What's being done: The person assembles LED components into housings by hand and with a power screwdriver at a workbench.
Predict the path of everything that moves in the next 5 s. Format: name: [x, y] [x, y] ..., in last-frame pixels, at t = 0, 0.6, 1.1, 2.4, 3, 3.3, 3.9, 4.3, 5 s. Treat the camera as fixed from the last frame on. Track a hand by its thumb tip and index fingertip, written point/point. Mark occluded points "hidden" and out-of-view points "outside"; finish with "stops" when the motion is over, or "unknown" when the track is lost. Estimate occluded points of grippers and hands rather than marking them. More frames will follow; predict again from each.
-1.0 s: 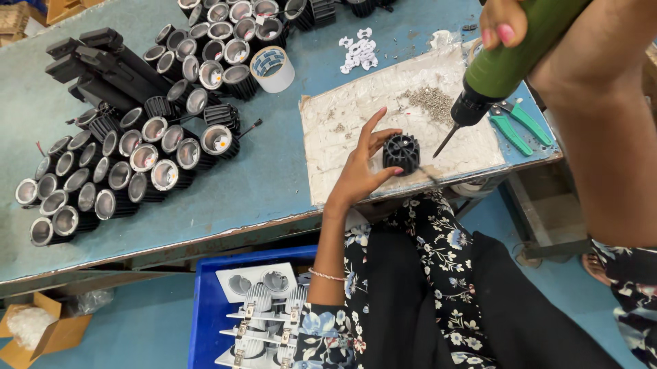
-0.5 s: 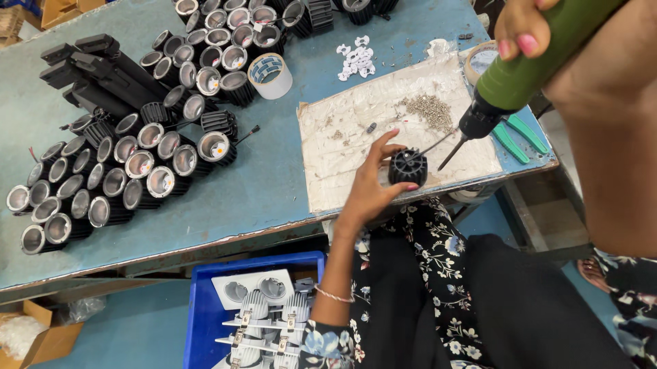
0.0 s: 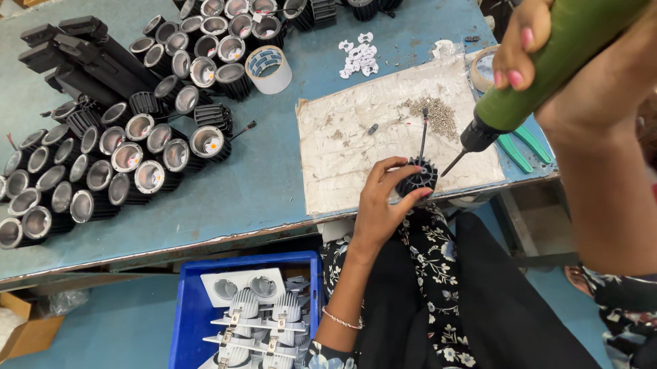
green power screwdriver: [539, 70] [496, 71] [474, 72] [454, 72] [439, 82] [438, 82] [427, 69] [428, 64] [467, 54]
left hand: [428, 193]/[416, 169] [427, 195]/[415, 177] [426, 203]/[416, 171] [429, 195]/[407, 156] stops
right hand: outside/[549, 68] [561, 37]/[491, 67] [515, 24]/[474, 36] [440, 39]/[471, 16] [437, 29]/[443, 53] [437, 32]/[437, 52] [424, 72]/[454, 47] [409, 67]/[451, 10] [450, 31]/outside

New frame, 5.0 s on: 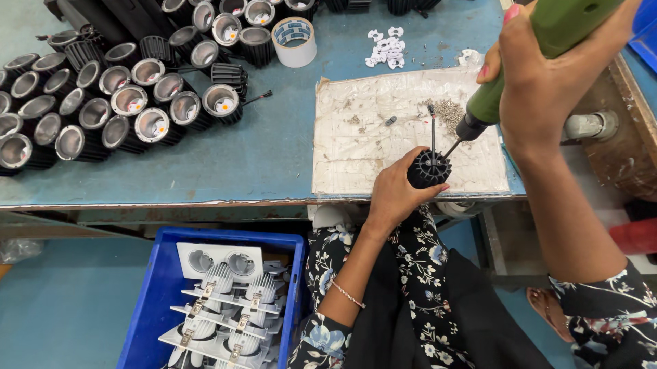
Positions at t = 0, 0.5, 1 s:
green power screwdriver: [524, 56] [525, 61] [510, 61]
right hand: [516, 30]/outside [516, 42]/outside [488, 64]/[561, 13]

